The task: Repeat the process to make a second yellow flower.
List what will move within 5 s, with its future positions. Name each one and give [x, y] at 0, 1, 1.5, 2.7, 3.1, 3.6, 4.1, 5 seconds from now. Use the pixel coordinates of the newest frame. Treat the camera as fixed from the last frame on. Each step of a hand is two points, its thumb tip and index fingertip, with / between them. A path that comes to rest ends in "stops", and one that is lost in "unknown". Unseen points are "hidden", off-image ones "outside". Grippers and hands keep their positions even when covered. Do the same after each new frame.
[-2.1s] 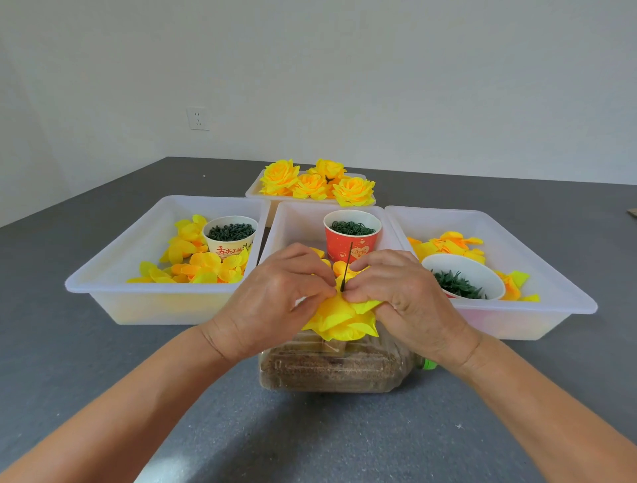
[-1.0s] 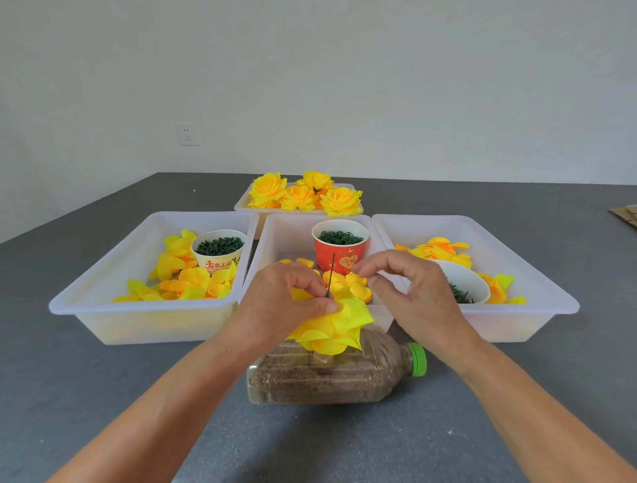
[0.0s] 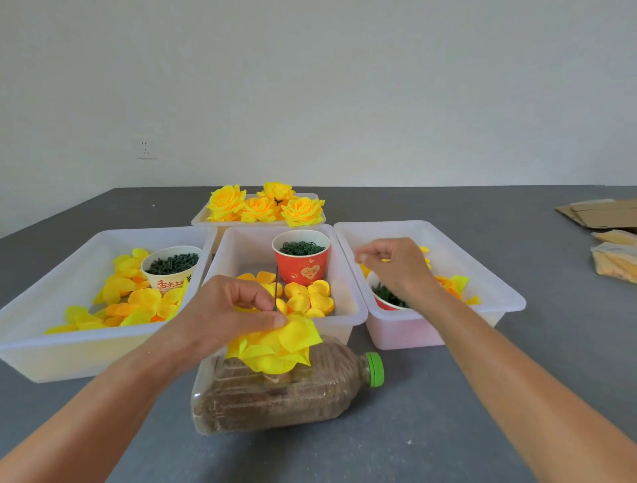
yellow-green petal layer: hidden hidden [380, 227] [295, 250] [290, 248] [285, 263] [272, 264] [272, 289]
left hand: [289, 322]/[277, 326] [289, 322]/[269, 321] [289, 324]/[271, 323] [287, 322]/[274, 323] [287, 320]/[276, 321] [284, 321]/[277, 321] [283, 320]/[280, 320] [282, 318]/[279, 310]
right hand: [359, 255]/[355, 253] [373, 263]/[370, 262] [386, 238]/[385, 235] [297, 257]/[321, 193] [291, 254]/[294, 262] [291, 266]/[295, 270] [283, 270]/[275, 262] [283, 279]/[272, 275]

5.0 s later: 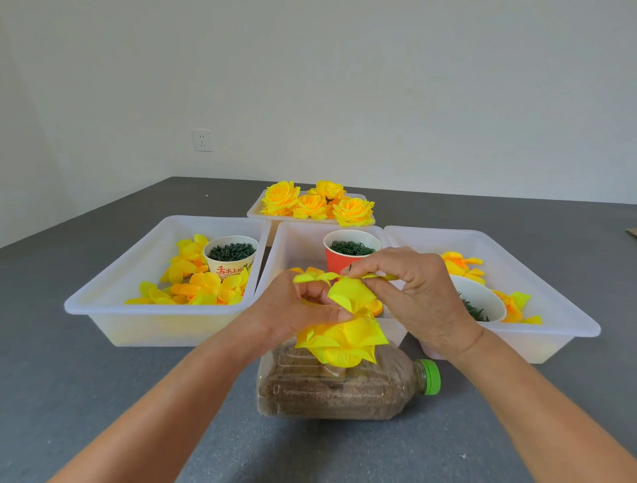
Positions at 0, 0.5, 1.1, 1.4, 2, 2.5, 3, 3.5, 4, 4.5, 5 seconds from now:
yellow-green petal layer: [344, 285] [344, 299] [339, 303] [339, 309] [341, 320] [341, 320] hidden hidden hidden hidden hidden
left hand: [349, 314]/[342, 306] [335, 323]/[338, 288] [325, 304]/[340, 283] [326, 307]/[336, 297] [322, 313]/[333, 318] [312, 314]/[324, 323] [335, 299]/[333, 320] [349, 322]/[345, 312] [349, 320]/[344, 317] [348, 313]/[344, 313] [350, 315]/[342, 320]
right hand: [357, 277]/[346, 271] [355, 290]/[348, 287] [355, 301]/[345, 296] [357, 304]/[346, 300] [355, 311]/[345, 312] [375, 323]/[351, 320] [333, 312]/[329, 303] [336, 315]/[333, 320] [339, 316]/[330, 315] [343, 320]/[334, 309] [415, 270]/[410, 267]

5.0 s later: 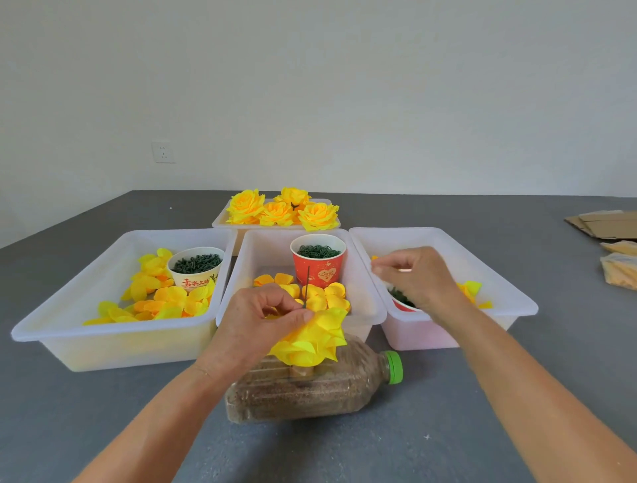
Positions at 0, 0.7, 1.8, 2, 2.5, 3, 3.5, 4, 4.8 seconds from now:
green star-shaped calyx: hidden hidden [315, 252] [304, 263] [304, 270] [304, 305] [302, 310] [305, 311] [304, 316]
left hand: [313, 315]/[305, 320] [313, 313]/[303, 321] [314, 311]/[304, 320] [314, 311]/[304, 319] [314, 311]/[304, 320] [311, 312]/[301, 318] [301, 314]/[303, 301] [286, 307]/[286, 321] [300, 312]/[305, 312]
right hand: [374, 267]/[369, 265] [417, 299]/[425, 291] [324, 265]/[316, 247] [311, 275]/[302, 257] [310, 278]/[300, 267] [303, 309]/[302, 298] [301, 310]/[299, 306] [297, 311]/[298, 313] [299, 317]/[301, 314]

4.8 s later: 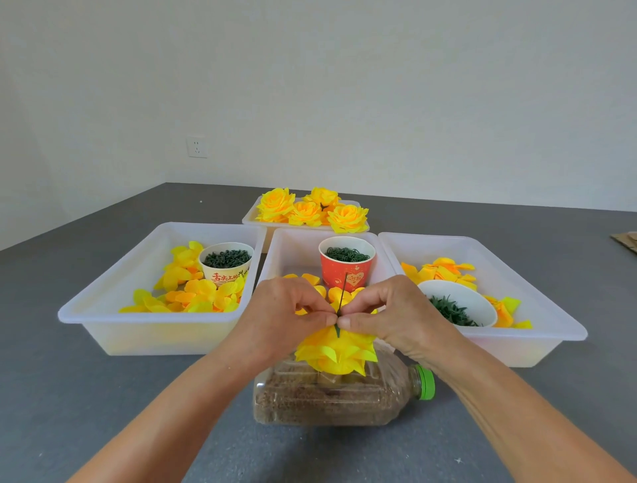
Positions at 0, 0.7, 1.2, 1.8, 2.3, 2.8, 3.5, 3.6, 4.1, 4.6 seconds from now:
yellow fabric rose: [337, 350] [338, 355] [336, 351] [334, 354] [328, 353] [319, 353] [320, 351] [320, 350] [335, 354] [333, 354]
green star-shaped calyx: [337, 323] [337, 329] [338, 331] [337, 335] hidden hidden hidden hidden [330, 332] [329, 332]
left hand: [334, 317]/[340, 319] [333, 325]/[334, 331] [339, 308]/[342, 302] [348, 307]/[341, 310] [353, 305]/[340, 311] [350, 304]/[339, 313] [350, 304]/[339, 312] [348, 304]/[339, 311] stops
right hand: [333, 322]/[335, 320] [332, 331]/[339, 332] [324, 321]/[333, 323] [327, 326]/[341, 333] [322, 323]/[336, 326] [329, 318]/[340, 337] [332, 317]/[336, 313] [329, 316]/[333, 317] [323, 332]/[319, 321] [326, 334]/[317, 322]

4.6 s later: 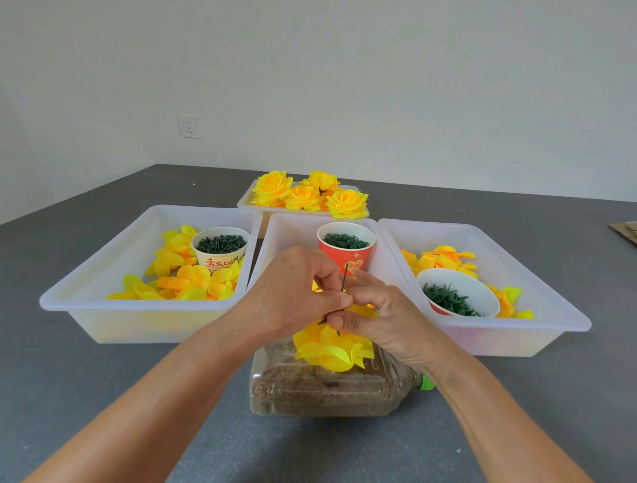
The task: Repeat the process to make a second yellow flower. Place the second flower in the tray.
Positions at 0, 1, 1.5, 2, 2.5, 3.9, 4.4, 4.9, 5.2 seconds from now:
yellow fabric rose: [333, 346] [338, 344] [339, 343] [331, 335] [332, 319] [357, 267] [380, 239] [400, 233] [404, 233]
green star-shaped calyx: [329, 323] [340, 315] [338, 317] [335, 315] [337, 298] [359, 244] hidden hidden hidden
left hand: [348, 297]/[336, 301] [339, 310]/[339, 311] [337, 311]/[333, 314] [265, 299]/[283, 291] [329, 338]/[322, 330] [353, 313]/[352, 309] [349, 310]/[349, 315] [349, 302]/[347, 315] [353, 292]/[350, 299]
right hand: [327, 325]/[317, 312] [337, 316]/[336, 319] [337, 316]/[335, 318] [332, 306]/[334, 316] [333, 287]/[332, 285] [363, 236]/[365, 243] [386, 219]/[386, 219] [400, 238]/[392, 233] [399, 236]/[383, 231]

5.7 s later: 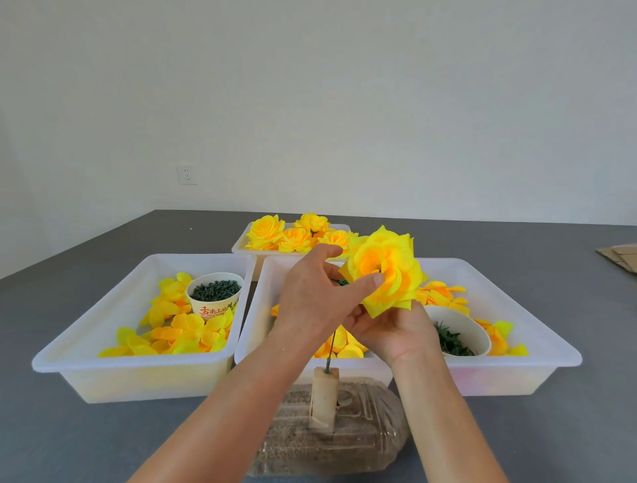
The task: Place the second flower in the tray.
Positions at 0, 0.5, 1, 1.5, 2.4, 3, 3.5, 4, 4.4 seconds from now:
yellow fabric rose: [383, 271] [357, 256] [323, 254] [312, 250] [325, 254] [313, 269] [312, 273] [312, 267] [320, 263]
left hand: [380, 271]/[342, 242] [337, 235]/[336, 239] [311, 227]/[317, 233] [292, 226]/[298, 229] [309, 261]/[313, 261] [304, 254]/[304, 251] [309, 253]/[305, 249] [295, 249]/[302, 242] [314, 266]/[318, 254]
right hand: [373, 270]/[354, 262] [353, 264]/[340, 258] [321, 274]/[315, 272] [319, 256]/[315, 247] [335, 262]/[332, 263] [321, 272]/[321, 274] [315, 278]/[309, 272] [318, 272]/[311, 271] [321, 267]/[315, 270]

